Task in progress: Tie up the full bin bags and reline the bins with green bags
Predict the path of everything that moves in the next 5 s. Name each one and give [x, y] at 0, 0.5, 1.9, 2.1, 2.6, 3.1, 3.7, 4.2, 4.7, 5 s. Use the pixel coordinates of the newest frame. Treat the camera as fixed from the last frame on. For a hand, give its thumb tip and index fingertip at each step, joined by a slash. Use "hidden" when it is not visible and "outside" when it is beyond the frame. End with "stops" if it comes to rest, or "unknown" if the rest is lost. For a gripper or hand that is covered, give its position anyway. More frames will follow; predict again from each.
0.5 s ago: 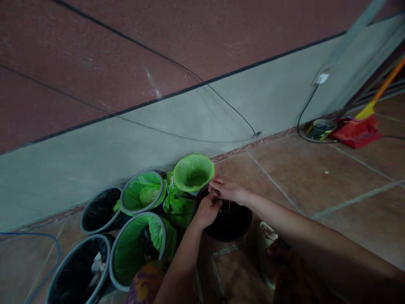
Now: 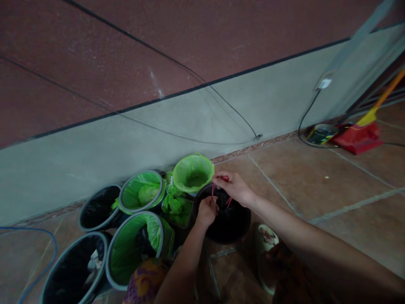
left hand: [216, 197]/[220, 201] [232, 211]/[236, 203] [214, 208]/[222, 205] [216, 207]/[221, 204] [213, 202]/[218, 198] [214, 201]/[219, 200] [214, 201]/[219, 201] [211, 206]/[212, 212] [213, 197]/[212, 207] [226, 206]/[224, 202]

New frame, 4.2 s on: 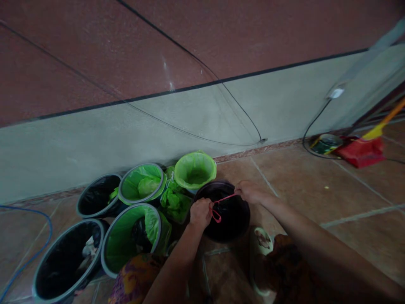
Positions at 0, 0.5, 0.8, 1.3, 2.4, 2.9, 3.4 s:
left hand: [211, 204]/[212, 210] [214, 195]/[213, 205] [227, 205]/[225, 201] [222, 202]/[226, 204] [212, 202]/[216, 202] [215, 199]/[217, 197] [211, 205]/[214, 207]

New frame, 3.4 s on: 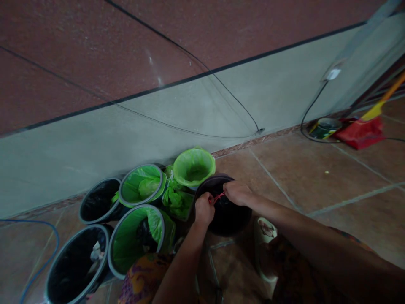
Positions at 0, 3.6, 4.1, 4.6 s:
black bin bag with red drawstring: [225, 211] [172, 168] stops
small bin with light green liner: [194, 168] [204, 166] [200, 163] [200, 163]
left hand: [212, 201]/[215, 202] [179, 183]/[177, 179] [174, 218]/[177, 215] [166, 231]/[171, 225]
right hand: [227, 193]/[226, 195] [218, 163]/[220, 170] [199, 196]/[195, 194] [176, 213]/[174, 210]

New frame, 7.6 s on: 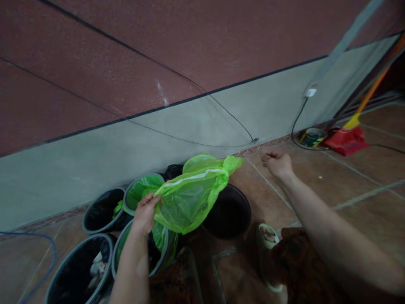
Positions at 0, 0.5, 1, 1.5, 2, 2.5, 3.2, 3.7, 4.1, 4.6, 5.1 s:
green bin bag with white drawstring: [191, 196] [198, 202] [207, 208] [211, 179] [213, 185] [252, 199] [243, 203] [236, 205] [234, 216] [232, 233] [225, 229]
left hand: [165, 195]/[162, 196] [188, 195]/[189, 195] [175, 205]/[179, 200] [167, 195]/[165, 192] [181, 192]/[181, 191] [205, 196]/[207, 191] [195, 192]/[196, 193] [190, 200]/[191, 197] [185, 201]/[185, 198] [197, 197]/[199, 194] [180, 202]/[185, 202]
right hand: [254, 154]/[253, 157] [211, 192]/[209, 177] [231, 176]/[227, 172] [254, 165]/[252, 160] unknown

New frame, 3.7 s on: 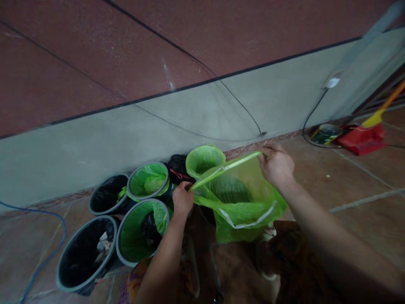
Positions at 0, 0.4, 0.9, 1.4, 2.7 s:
green bin bag with white drawstring: [239, 197] [236, 208] [233, 224] [226, 219] [212, 224]
left hand: [192, 189]/[193, 186] [187, 190]/[187, 187] [200, 187]/[202, 184] [183, 190]/[188, 191] [189, 189]/[193, 184]

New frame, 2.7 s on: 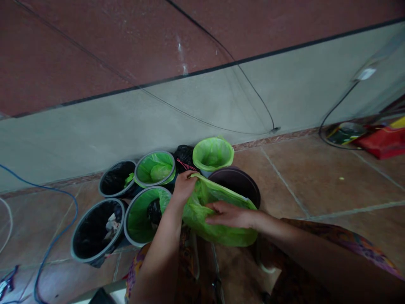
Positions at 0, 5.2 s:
green bin bag with white drawstring: [218, 215] [212, 197]
left hand: [196, 179]/[201, 174] [188, 201]/[188, 200]
right hand: [206, 217]/[202, 213] [229, 195]/[229, 191]

